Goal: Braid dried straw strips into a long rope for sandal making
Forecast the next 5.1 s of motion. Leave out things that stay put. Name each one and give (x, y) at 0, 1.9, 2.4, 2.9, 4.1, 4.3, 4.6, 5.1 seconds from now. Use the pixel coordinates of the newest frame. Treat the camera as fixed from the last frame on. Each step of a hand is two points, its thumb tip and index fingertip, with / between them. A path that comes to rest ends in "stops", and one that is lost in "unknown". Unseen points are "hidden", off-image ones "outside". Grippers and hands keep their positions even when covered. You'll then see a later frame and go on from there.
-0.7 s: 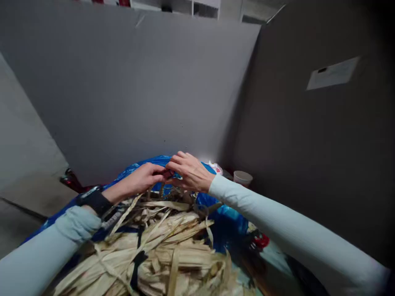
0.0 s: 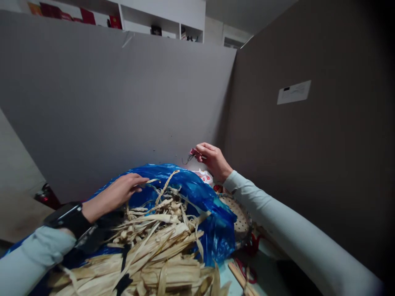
woven straw sandal sole: hidden hidden hidden hidden (94, 234) (94, 234) (95, 236) (107, 230)
tangle of straw scraps: (159, 212) (149, 205) (155, 203) (158, 200) (128, 206) (129, 205) (141, 205) (161, 207)
left hand: (142, 187)/(151, 183) (134, 204)/(147, 203) unknown
right hand: (196, 147)/(195, 153) (172, 203)/(165, 195) (175, 195)/(167, 194) (180, 192)/(174, 187) unknown

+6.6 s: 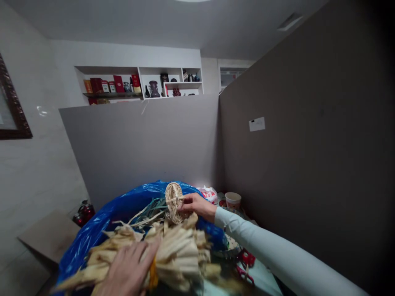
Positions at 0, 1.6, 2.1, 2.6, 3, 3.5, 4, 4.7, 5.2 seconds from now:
pink binder clip with wire: hidden hidden hidden hidden hidden hidden hidden (244, 228) outside
bundle of dried straw strips: (154, 255) (157, 205) (157, 203) (159, 201) (156, 205) (151, 205) stops
blue plastic bag: (139, 218) (139, 218) (139, 218) (136, 217) (136, 220) (141, 215) (145, 226) stops
left hand: (137, 280)/(163, 239) (153, 210)/(160, 196) (157, 206)/(163, 191) (162, 206)/(173, 195) (175, 204)/(176, 195) (171, 198)/(167, 194) (214, 274)/(209, 286) outside outside/(181, 292)

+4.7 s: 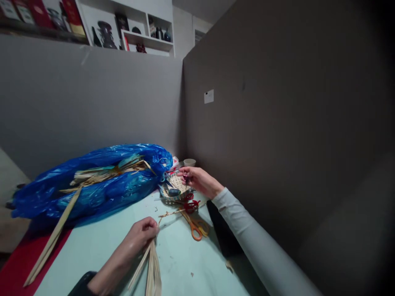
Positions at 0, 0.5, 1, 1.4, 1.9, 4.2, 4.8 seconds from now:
pink binder clip with wire: (186, 175) (150, 220) (150, 205) (159, 206) hidden hidden hidden
straw braid with red string: (155, 232) (128, 224) (132, 229) (144, 227) (133, 226) (137, 220) (110, 202)
left hand: (160, 228)/(157, 232) (136, 224)/(137, 222) (133, 233)/(136, 238) (144, 234)/(145, 229) (141, 235)/(137, 235) unknown
right hand: (183, 172)/(179, 171) (152, 217)/(152, 220) (155, 199)/(153, 200) (162, 197)/(158, 195) (142, 230)/(143, 226) (159, 163)/(160, 167) (161, 195)/(162, 190)

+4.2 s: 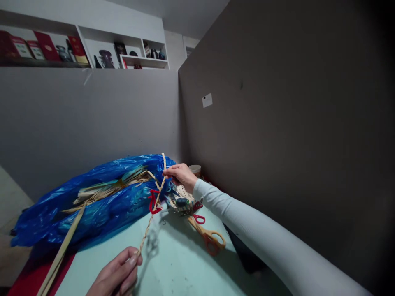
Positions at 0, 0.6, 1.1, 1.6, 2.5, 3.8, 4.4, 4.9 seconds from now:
pink binder clip with wire: hidden hidden hidden (180, 215) (158, 261) (157, 264) (163, 270) (166, 246)
straw braid with red string: (145, 237) (115, 219) (120, 206) (143, 227) (141, 258) (139, 259) (147, 258) (150, 252)
round woven basket: (185, 199) (187, 191) (188, 182) (189, 186) stops
right hand: (164, 171)/(165, 175) (169, 206)/(169, 200) (196, 196)/(195, 198) (177, 210)/(178, 210) (164, 270)/(155, 248) (169, 230)/(170, 241) (165, 276)/(162, 251) (165, 245)/(166, 246)

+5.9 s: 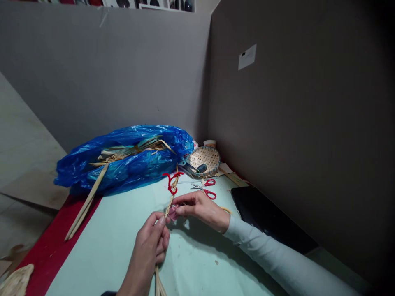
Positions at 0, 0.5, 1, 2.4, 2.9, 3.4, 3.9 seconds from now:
pink binder clip with wire: (173, 211) (170, 219) (168, 225) (173, 230) (170, 226) (167, 225) (167, 199)
straw braid with red string: (167, 211) (167, 210) (165, 215) (172, 209) (165, 212) (163, 208) (161, 195)
left hand: (168, 213)/(167, 221) (170, 216)/(167, 228) (176, 222)/(175, 224) (173, 221)/(168, 208) (171, 218)/(168, 210) (169, 216)/(167, 214) (170, 195)/(166, 196)
right hand: (174, 212)/(169, 206) (170, 215)/(167, 212) (170, 224)/(167, 217) (171, 223)/(169, 222) (168, 230)/(164, 210) (180, 219)/(175, 216) (180, 185)/(177, 186)

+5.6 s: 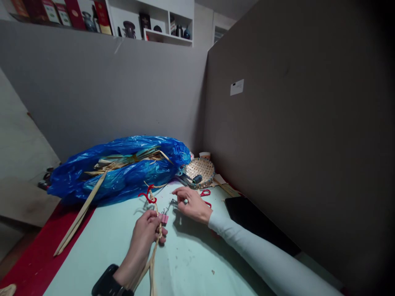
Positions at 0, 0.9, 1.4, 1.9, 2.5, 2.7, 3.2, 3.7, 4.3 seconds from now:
pink binder clip with wire: (164, 219) (167, 213) (167, 211) (166, 217) (173, 217) stops
straw braid with red string: (159, 220) (162, 215) (163, 216) (161, 219) (172, 229) (171, 231) (175, 232) (175, 234) (175, 236)
left hand: (165, 213)/(161, 218) (167, 209)/(164, 212) (168, 209)/(165, 211) (168, 214)/(163, 218) (175, 236)/(172, 232) (179, 242)/(174, 241) (181, 249)/(175, 246) (179, 243)/(174, 251) (184, 251)/(175, 261)
right hand: (179, 204)/(177, 207) (175, 197)/(174, 198) (173, 195)/(169, 198) (175, 198)/(171, 203) (183, 228)/(178, 231) (171, 241)/(172, 248) (179, 263)/(175, 256) (186, 264)/(178, 263) (185, 260)/(187, 268)

